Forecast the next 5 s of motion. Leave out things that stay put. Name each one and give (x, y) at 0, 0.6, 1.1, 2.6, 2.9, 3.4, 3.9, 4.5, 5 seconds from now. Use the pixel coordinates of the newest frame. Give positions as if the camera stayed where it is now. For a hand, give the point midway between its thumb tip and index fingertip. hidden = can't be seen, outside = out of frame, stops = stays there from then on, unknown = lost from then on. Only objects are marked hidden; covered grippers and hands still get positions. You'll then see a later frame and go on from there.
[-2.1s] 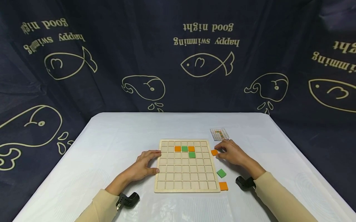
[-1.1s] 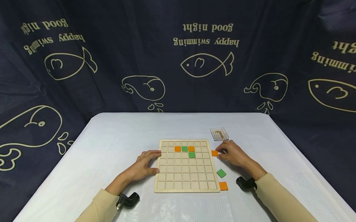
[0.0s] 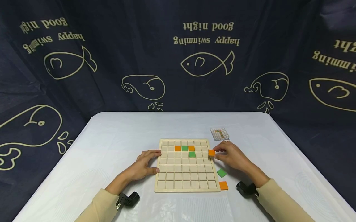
orange square tile: (212, 153) (203, 157) (197, 159) (193, 161) stops
right hand: (215, 155) (205, 159) (199, 160) (195, 162) (195, 161) (201, 159) (212, 163) (220, 171) (221, 175)

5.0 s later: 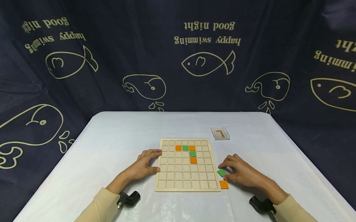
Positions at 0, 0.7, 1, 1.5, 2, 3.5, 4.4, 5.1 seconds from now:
green square tile: (222, 173) (222, 173) (222, 173) (219, 169) (208, 165) (194, 167) stops
right hand: (222, 174) (224, 175) (224, 174) (221, 171) (211, 167) (196, 169) (197, 168) (212, 171)

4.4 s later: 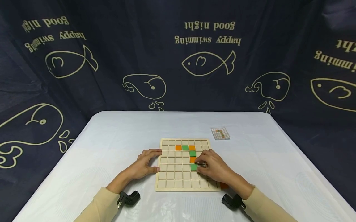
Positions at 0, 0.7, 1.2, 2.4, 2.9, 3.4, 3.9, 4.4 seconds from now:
orange square tile: (224, 186) (224, 186) (224, 186) (224, 184) (223, 179) (211, 170) (201, 170) (196, 174)
right hand: (197, 167) (212, 171) (222, 182) (227, 186) (226, 181) (213, 172) (203, 172) (198, 176)

